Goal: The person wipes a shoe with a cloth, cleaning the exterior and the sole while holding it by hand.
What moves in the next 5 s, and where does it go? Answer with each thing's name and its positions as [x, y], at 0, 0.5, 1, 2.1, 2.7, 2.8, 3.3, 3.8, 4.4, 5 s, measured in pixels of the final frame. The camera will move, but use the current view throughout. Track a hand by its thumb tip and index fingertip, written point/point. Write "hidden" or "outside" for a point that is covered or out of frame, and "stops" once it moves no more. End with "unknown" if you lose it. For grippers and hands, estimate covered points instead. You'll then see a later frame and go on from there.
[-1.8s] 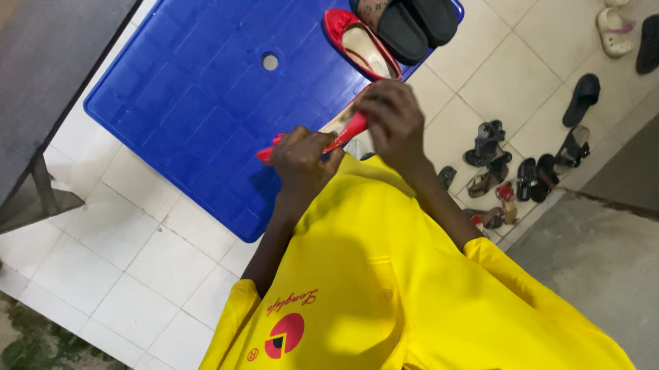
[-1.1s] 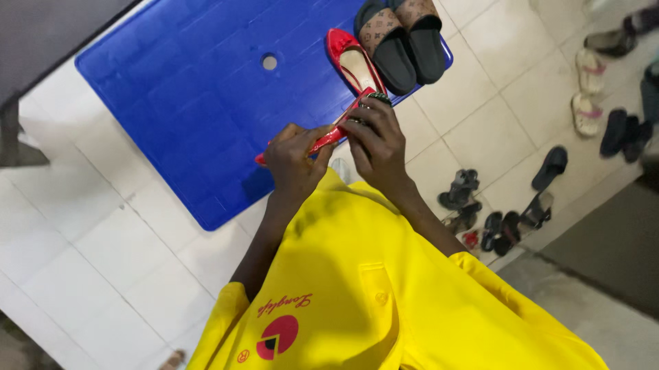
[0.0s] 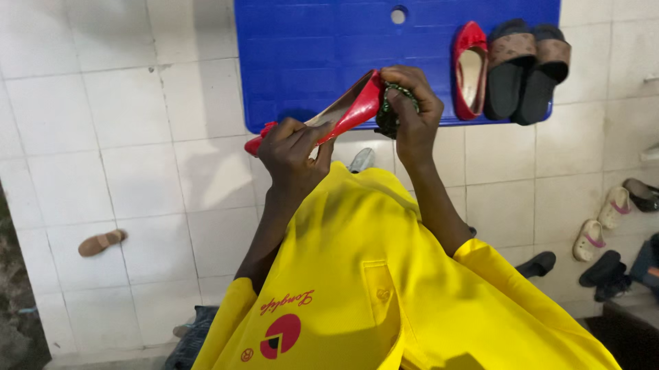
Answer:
red flat shoe with bow: [329, 118] [307, 125] [336, 119] [355, 115] [354, 106] [352, 111] [348, 116] [365, 117] [359, 106] [366, 76]
green patterned cloth: [392, 108] [367, 106] [375, 60] [366, 87] [374, 30] [360, 65] [358, 72] [389, 61] [380, 82] [375, 44]
left hand: [328, 131]/[328, 123] [308, 136]/[306, 128] [340, 121]/[334, 108] [361, 133]/[345, 121] [361, 121]/[348, 123] [360, 121]/[347, 123] [357, 120]/[343, 124] [360, 137]/[350, 137] [357, 128]/[345, 134] [363, 128]/[354, 100]
right hand: [392, 95]/[384, 78] [365, 93]/[357, 79] [355, 102]/[349, 90] [356, 92]/[352, 74] [366, 74]/[360, 65] [358, 105]/[352, 97] [355, 114]/[353, 102] [375, 92]/[377, 79] [372, 114]/[366, 95] [373, 72]/[365, 59]

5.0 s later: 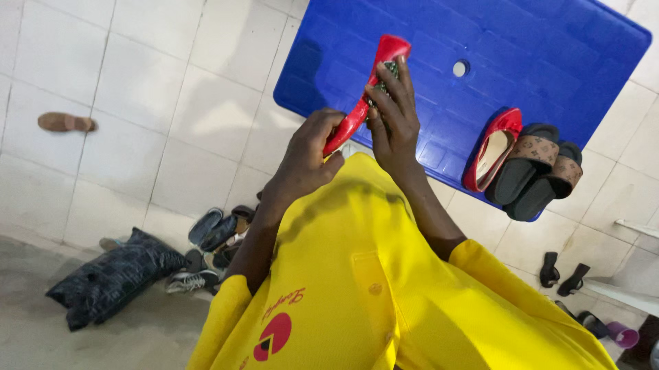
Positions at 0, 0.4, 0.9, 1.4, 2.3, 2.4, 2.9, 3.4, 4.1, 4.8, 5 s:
red flat shoe with bow: [361, 106] [353, 76] [356, 63] [359, 71] [332, 66] [330, 71] [334, 69] [326, 62] [324, 69] [289, 52] [279, 44]
green patterned cloth: [383, 82] [374, 70] [365, 75] [362, 91] [354, 107] [364, 107] [380, 114] [372, 128] [370, 137] [349, 109] [325, 102]
left hand: [335, 149]/[341, 121] [335, 140]/[342, 104] [337, 135]/[342, 97] [333, 131]/[345, 113] [346, 135]/[342, 93] [350, 139]/[342, 90] [367, 151]/[362, 98] [357, 144]/[345, 87] [356, 148]/[348, 91] [333, 139]/[323, 116] [321, 129]/[320, 108]
right hand: [369, 105]/[368, 89] [365, 93]/[360, 73] [351, 104]/[347, 78] [359, 103]/[362, 85] [354, 117]/[349, 105] [351, 123]/[347, 115] [376, 121]/[367, 108] [367, 129]/[363, 119] [363, 142]/[356, 132] [345, 117]/[346, 90] [314, 117]/[319, 89]

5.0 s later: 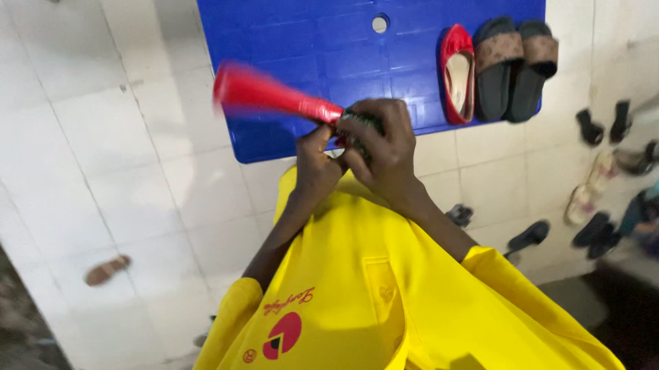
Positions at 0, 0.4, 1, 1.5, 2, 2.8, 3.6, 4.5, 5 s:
red flat shoe with bow: [288, 101] [290, 128] [293, 112] [306, 101] [310, 86] [328, 87] [326, 73] [341, 82] [360, 97]
green patterned cloth: [357, 128] [354, 130] [363, 107] [374, 135] [388, 112] [396, 138] [386, 129] [402, 119] [417, 115]
left hand: [360, 146]/[349, 130] [342, 140]/[342, 123] [339, 130]/[341, 112] [350, 152]/[356, 110] [370, 148]/[362, 106] [379, 150]/[367, 116] [363, 123]/[363, 92] [356, 100]/[352, 80] [383, 131]/[378, 56]
right hand: [354, 145]/[348, 123] [349, 143]/[346, 120] [358, 125]/[361, 109] [363, 132]/[365, 111] [382, 118]/[383, 99] [387, 134]/[386, 120] [373, 123]/[378, 108] [372, 119]/[406, 98] [383, 111]/[411, 98]

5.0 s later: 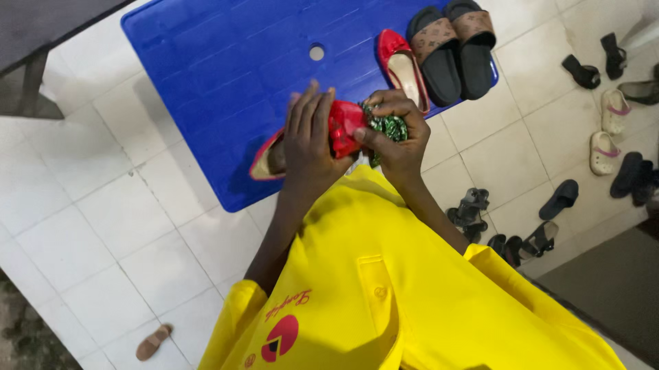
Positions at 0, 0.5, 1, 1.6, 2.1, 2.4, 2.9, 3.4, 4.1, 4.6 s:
red flat shoe with bow: [332, 128] [283, 159] [274, 149] [278, 140] [276, 148] [314, 128] [329, 144] [332, 135] [349, 121] [337, 111]
green patterned cloth: [387, 126] [361, 135] [359, 130] [365, 137] [353, 148] [348, 124] [362, 132] [366, 134] [382, 131] [368, 138]
left hand: [365, 149]/[333, 91] [339, 130]/[326, 96] [333, 129]/[336, 102] [329, 148]/[340, 112] [336, 142]/[308, 98] [338, 139]/[319, 95] [339, 161]/[327, 111] [343, 167]/[311, 93] [328, 129]/[343, 118] [253, 118]/[324, 100]
right hand: [356, 133]/[377, 114] [361, 146]/[358, 128] [357, 132]/[353, 117] [358, 135]/[353, 123] [349, 150]/[340, 134] [346, 153]/[341, 141] [361, 131]/[364, 115] [342, 140]/[361, 120] [362, 128]/[385, 120] [358, 139]/[370, 116]

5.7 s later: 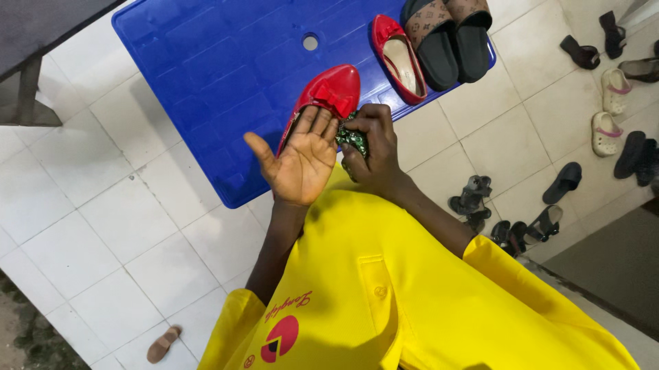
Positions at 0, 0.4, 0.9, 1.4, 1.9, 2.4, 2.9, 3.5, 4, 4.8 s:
red flat shoe with bow: [317, 108] [306, 124] [296, 135] [295, 137] [288, 138] [290, 146] [296, 152] [302, 155] [309, 157] [319, 125]
green patterned cloth: [352, 137] [362, 131] [370, 127] [360, 152] [364, 130] [345, 143] [358, 131] [362, 138] [372, 119] [382, 135]
left hand: [248, 140]/[322, 98] [259, 152]/[324, 105] [291, 167]/[324, 105] [297, 167]/[322, 106] [300, 173]/[320, 110] [312, 169]/[323, 118] [340, 181]/[327, 123] [355, 189]/[333, 121] [363, 194]/[341, 128] [359, 157]/[337, 121]
right hand: [348, 145]/[351, 125] [355, 126]/[364, 113] [361, 119]/[366, 111] [358, 134]/[355, 123] [354, 125]/[361, 112] [339, 148]/[339, 134] [352, 143]/[360, 110] [356, 135]/[347, 121] [366, 120]/[367, 100] [371, 121]/[389, 111]

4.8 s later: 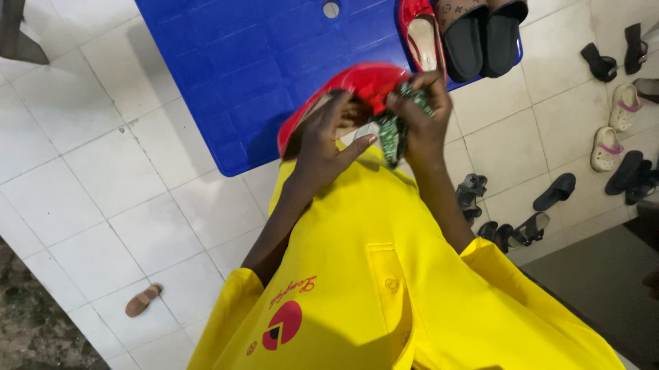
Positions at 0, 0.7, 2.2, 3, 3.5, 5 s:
red flat shoe with bow: [335, 95] [367, 95] [359, 94] [363, 89] [368, 89] [363, 85]
green patterned cloth: [402, 115] [407, 86] [379, 104] [382, 105] [396, 90] [376, 116]
left hand: [373, 136]/[354, 93] [353, 129]/[350, 114] [351, 120]/[352, 103] [347, 94]/[354, 105] [346, 106]/[355, 108] [340, 94]/[351, 95]
right hand: [392, 98]/[414, 90] [386, 75]/[414, 64] [373, 103]/[373, 81] [373, 118]/[370, 95] [391, 92]/[389, 67] [370, 125]/[369, 106]

